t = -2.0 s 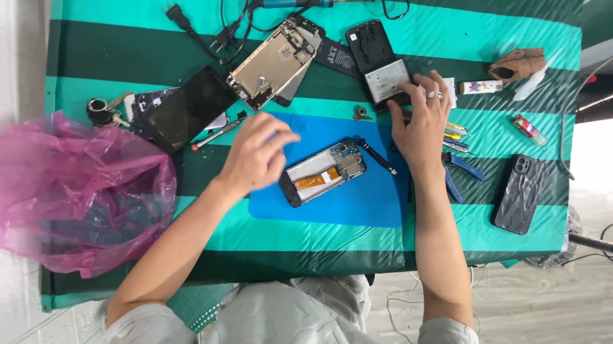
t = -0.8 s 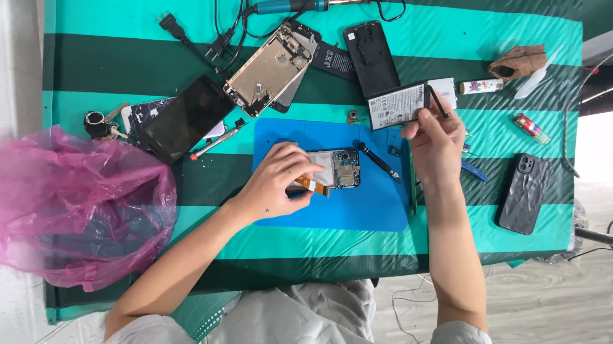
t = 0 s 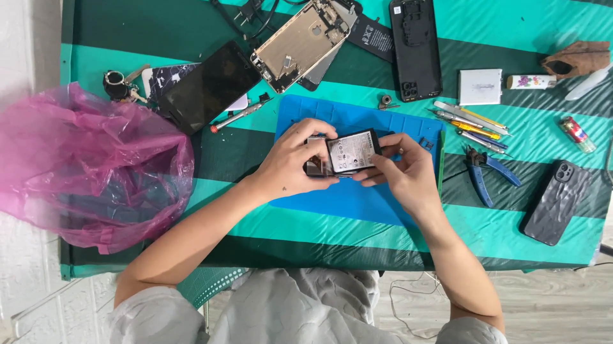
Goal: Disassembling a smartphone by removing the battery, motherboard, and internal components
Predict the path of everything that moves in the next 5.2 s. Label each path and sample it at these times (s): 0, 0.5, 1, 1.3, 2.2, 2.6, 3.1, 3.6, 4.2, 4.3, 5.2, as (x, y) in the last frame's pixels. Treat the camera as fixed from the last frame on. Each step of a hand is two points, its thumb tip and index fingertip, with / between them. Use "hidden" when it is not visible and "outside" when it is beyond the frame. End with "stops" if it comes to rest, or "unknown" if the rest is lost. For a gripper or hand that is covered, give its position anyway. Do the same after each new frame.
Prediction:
black phone battery with white label: (352, 152) (349, 157) (379, 144) (381, 143) (382, 142) (383, 143) (383, 142) (384, 142) (379, 146) stops
left hand: (334, 173)/(318, 164) (332, 175)/(316, 161) (313, 162)/(309, 162) (314, 160)/(309, 162) (311, 164)/(308, 163) (314, 162)/(308, 164) (311, 158)/(333, 134) (307, 158)/(304, 162) (317, 138)/(319, 147) (317, 132)/(318, 140) (320, 135)/(332, 128)
right hand: (375, 158)/(371, 146) (369, 167)/(366, 135) (402, 152)/(399, 120) (404, 152)/(401, 120) (405, 151)/(403, 118) (407, 150)/(404, 117) (407, 150)/(404, 117) (409, 149)/(404, 119) (404, 153)/(395, 122) stops

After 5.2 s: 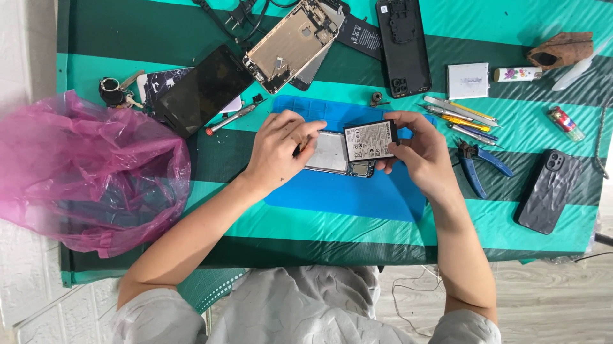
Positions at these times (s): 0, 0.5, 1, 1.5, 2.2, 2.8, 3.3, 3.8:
black phone battery with white label: (370, 140) (369, 144) (369, 143) (369, 142) (370, 141) (371, 155) (328, 151) (327, 140)
left hand: (313, 133)/(324, 126) (306, 127)/(311, 115) (313, 137)/(323, 125) (315, 140)/(321, 119) (308, 128)/(311, 104) (332, 176)/(333, 125) (318, 157)/(322, 153) (319, 141)/(319, 137)
right hand: (395, 146)/(384, 117) (394, 149)/(381, 120) (394, 148)/(381, 119) (395, 149)/(383, 119) (395, 147)/(385, 117) (391, 154)/(397, 134) (405, 169)/(414, 159) (439, 176)/(484, 98)

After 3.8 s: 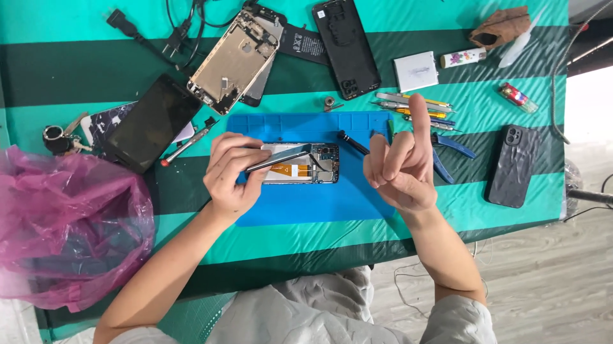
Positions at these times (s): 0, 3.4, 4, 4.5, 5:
black phone battery with white label: (278, 158) (273, 142) stops
left hand: (269, 161)/(270, 156) (259, 150)/(261, 152) stops

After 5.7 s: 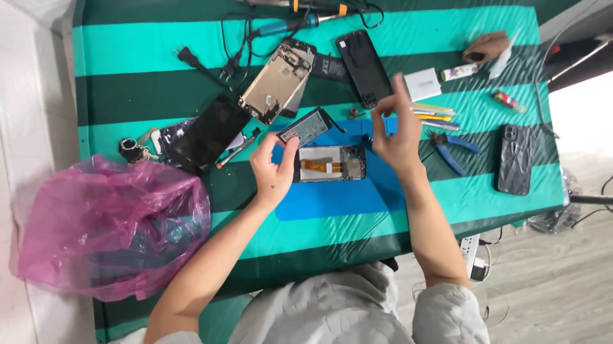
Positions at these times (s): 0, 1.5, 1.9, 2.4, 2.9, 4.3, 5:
black phone battery with white label: (305, 128) (304, 131) (304, 133) (307, 140) (318, 154) (322, 166) (320, 164)
left hand: (292, 137)/(286, 151) (297, 138)/(296, 152) (298, 138)/(298, 152) (302, 141)/(299, 154) (309, 146)/(301, 154) (303, 173)/(300, 165) (311, 175)/(312, 150)
right hand: (377, 108)/(402, 76) (348, 137)/(334, 122) (364, 131)/(355, 134) (356, 128)/(358, 99) (349, 165)/(331, 126) (339, 183)/(333, 143) (356, 173)/(346, 147)

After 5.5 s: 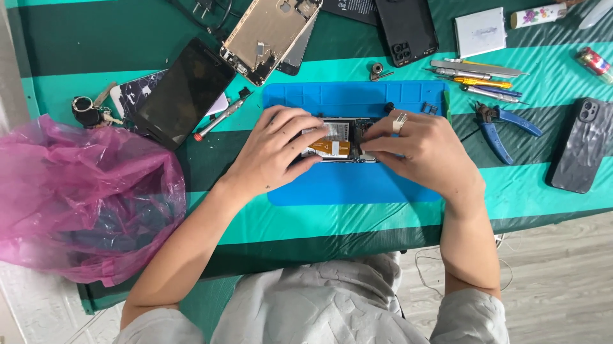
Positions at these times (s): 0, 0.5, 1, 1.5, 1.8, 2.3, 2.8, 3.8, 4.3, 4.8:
left hand: (322, 153)/(327, 134) (320, 152)/(319, 141) (322, 152)/(331, 156) (353, 160)/(355, 153) (352, 162)/(355, 146) (358, 154)/(355, 147) (359, 151)/(356, 147) (355, 149)/(355, 146) stops
right hand: (369, 147)/(367, 149) (364, 154)/(365, 157) (361, 155)/(366, 155) (364, 157)/(362, 151) (361, 153)/(361, 156) (369, 161)/(367, 161) (369, 167)/(362, 157) (363, 170)/(359, 161) (362, 176)/(357, 160) (363, 176)/(356, 163)

